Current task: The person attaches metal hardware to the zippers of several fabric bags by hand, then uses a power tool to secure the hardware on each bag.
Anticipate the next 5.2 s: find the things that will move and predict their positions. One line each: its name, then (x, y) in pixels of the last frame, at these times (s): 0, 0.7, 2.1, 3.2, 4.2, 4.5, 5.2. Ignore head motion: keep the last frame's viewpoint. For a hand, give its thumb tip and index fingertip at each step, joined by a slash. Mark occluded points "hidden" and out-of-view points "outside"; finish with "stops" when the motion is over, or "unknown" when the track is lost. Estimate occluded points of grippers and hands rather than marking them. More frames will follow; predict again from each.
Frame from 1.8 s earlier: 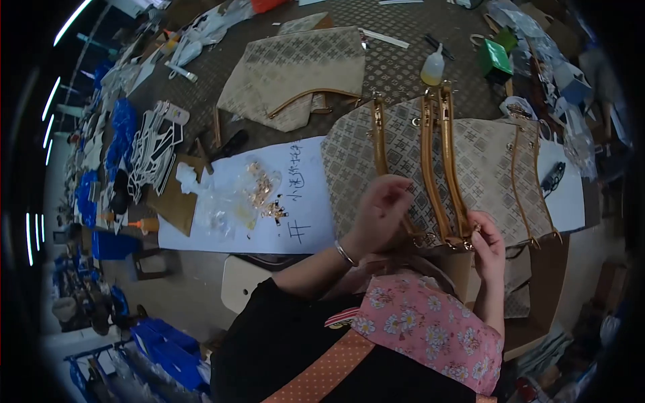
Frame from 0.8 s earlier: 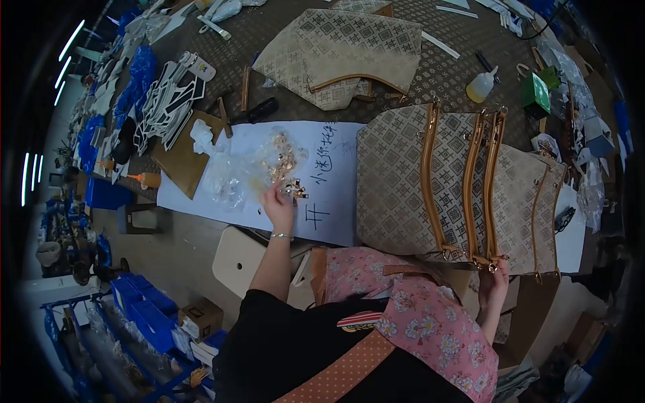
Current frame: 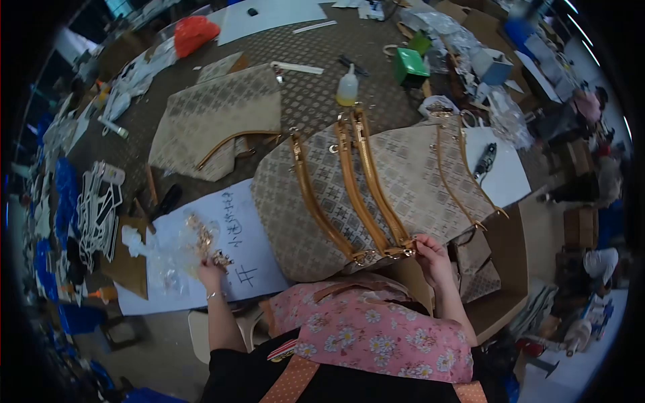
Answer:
beige patterned fabric bag with gold trim: (418, 183) (421, 186) (431, 158) (423, 165) stops
small gold metal hardware pieces: (209, 264) (364, 178) (427, 190) (414, 196) (426, 194) (431, 195) (434, 195)
left hand: (210, 260)/(212, 261) (360, 153)/(364, 168) (442, 202)/(447, 195) (426, 197)/(432, 191) (422, 179)/(427, 183) (426, 185)/(431, 191) (430, 186)/(436, 186)
right hand: (422, 242)/(418, 237) (482, 221)/(480, 226) (447, 211)/(447, 202) (438, 207)/(433, 207) (442, 208)/(441, 211) stops

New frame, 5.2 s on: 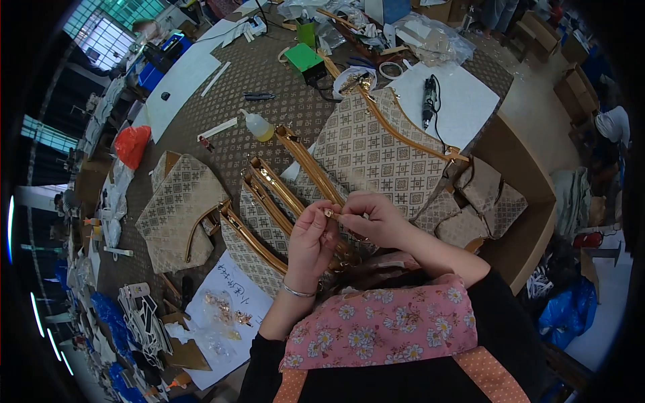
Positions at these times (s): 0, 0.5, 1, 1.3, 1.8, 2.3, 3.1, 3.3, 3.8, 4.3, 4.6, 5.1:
beige patterned fabric bag with gold trim: (311, 185) (313, 185) (315, 181) (312, 184) (315, 185) (316, 185) (316, 179) (318, 178) (314, 186) (315, 189) (313, 187) (356, 174)
small gold metal hardware pieces: (329, 214) (332, 214) (334, 216) (334, 213) (336, 214) (338, 214) hidden hidden hidden hidden hidden (314, 213)
left hand: (317, 210)/(328, 203) (325, 211)/(334, 206) (324, 212)/(334, 209) (326, 210)/(336, 204) (327, 208)/(337, 202) (330, 209)/(342, 205) (333, 211)/(341, 205) (333, 207)/(343, 203) (333, 208)/(341, 202) (340, 209)/(347, 204) (340, 209)/(346, 203) (317, 208)/(316, 195)
right hand: (342, 222)/(347, 225) (344, 220)/(349, 224) (344, 221)/(350, 223) (345, 216)/(352, 224) (347, 220)/(351, 222) (354, 223)/(356, 222) (350, 218)/(353, 220) (349, 220)/(355, 222) (353, 215)/(351, 219) (357, 220)/(358, 222) (352, 221)/(355, 222) (441, 181)/(437, 176)

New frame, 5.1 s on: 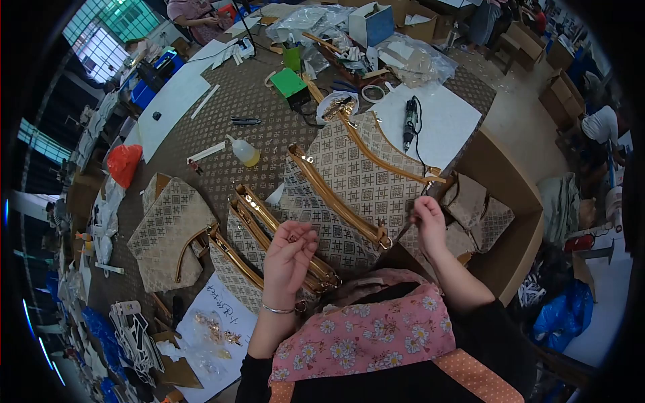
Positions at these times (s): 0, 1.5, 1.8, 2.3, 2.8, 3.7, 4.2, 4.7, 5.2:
beige patterned fabric bag with gold trim: (367, 177) (346, 181) stops
small gold metal hardware pieces: (294, 239) (352, 213) (350, 212) (344, 217) (342, 217) (351, 209) (359, 216) stops
left hand: (297, 234)/(296, 222) (372, 216)/(374, 206) (370, 212)/(370, 206) (363, 219)/(365, 210) (360, 217)/(361, 209) (345, 199)/(354, 207) (354, 203)/(359, 210) (358, 209)/(363, 210) (357, 209)/(363, 210)
right hand: (418, 204)/(415, 199) (379, 217)/(378, 211) (377, 219)/(376, 215) (378, 209)/(371, 209) (371, 220)/(367, 217) stops

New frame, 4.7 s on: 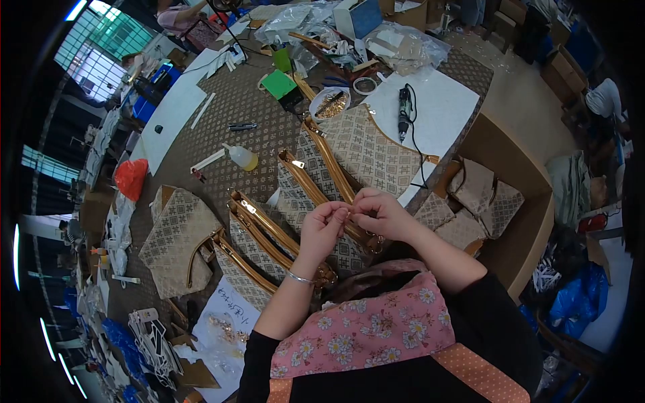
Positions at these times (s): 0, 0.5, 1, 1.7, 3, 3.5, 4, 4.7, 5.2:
beige patterned fabric bag with gold trim: (326, 181) (326, 180) (326, 180) (326, 178) (317, 163) stops
beige patterned fabric bag with gold trim: (370, 154) (370, 154) (370, 154) (370, 154) (370, 157) (366, 148) (361, 143) stops
small gold metal hardware pieces: (348, 215) (348, 214) (348, 209) (352, 206) (356, 204) hidden hidden (345, 190) (349, 189)
left hand: (345, 207)/(351, 208) (343, 207)/(351, 208) (345, 204)/(353, 203) (347, 206)/(351, 205) (349, 203)/(355, 194) (350, 176)/(356, 168) (351, 184)/(357, 175) (352, 197)/(355, 182) (351, 195)/(350, 182)
right hand: (356, 220)/(357, 218) (353, 218)/(355, 218) (360, 213)/(356, 214) (357, 216)/(355, 212) (418, 163)/(434, 155) (400, 144)/(396, 132) (366, 200)/(361, 193) (373, 196)/(366, 189) (361, 187)/(361, 180)

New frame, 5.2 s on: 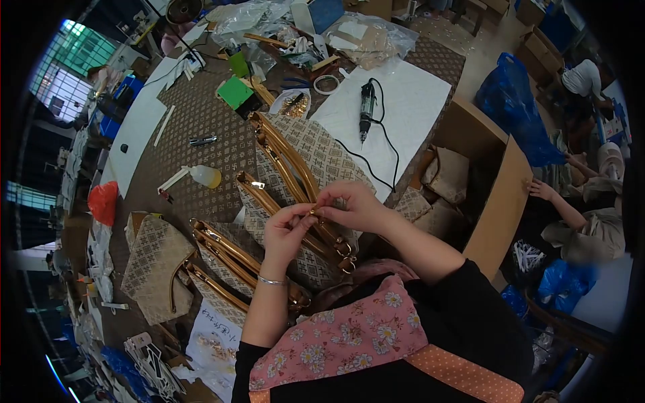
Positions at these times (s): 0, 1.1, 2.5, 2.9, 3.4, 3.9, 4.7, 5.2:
beige patterned fabric bag with gold trim: (314, 162) (303, 159) stops
small gold metal hardware pieces: (310, 214) hidden (292, 210) (295, 208) stops
left hand: (313, 220)/(310, 206) (299, 217)/(296, 208) (280, 208)/(289, 205) (286, 207)/(294, 204) (290, 208)/(296, 205) stops
right hand: (322, 213)/(322, 205) (310, 213)/(303, 209) (309, 209)/(312, 209) (307, 213)/(310, 212) stops

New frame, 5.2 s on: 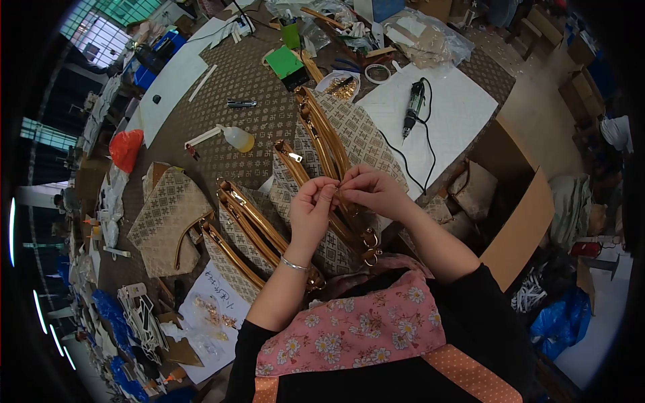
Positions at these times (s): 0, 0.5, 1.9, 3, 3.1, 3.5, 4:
left hand: (331, 185)/(335, 184) (322, 185)/(329, 184) (317, 189)/(321, 181) (314, 195)/(314, 186) (321, 196)/(321, 186) (318, 189)/(321, 181) (321, 190)/(328, 183)

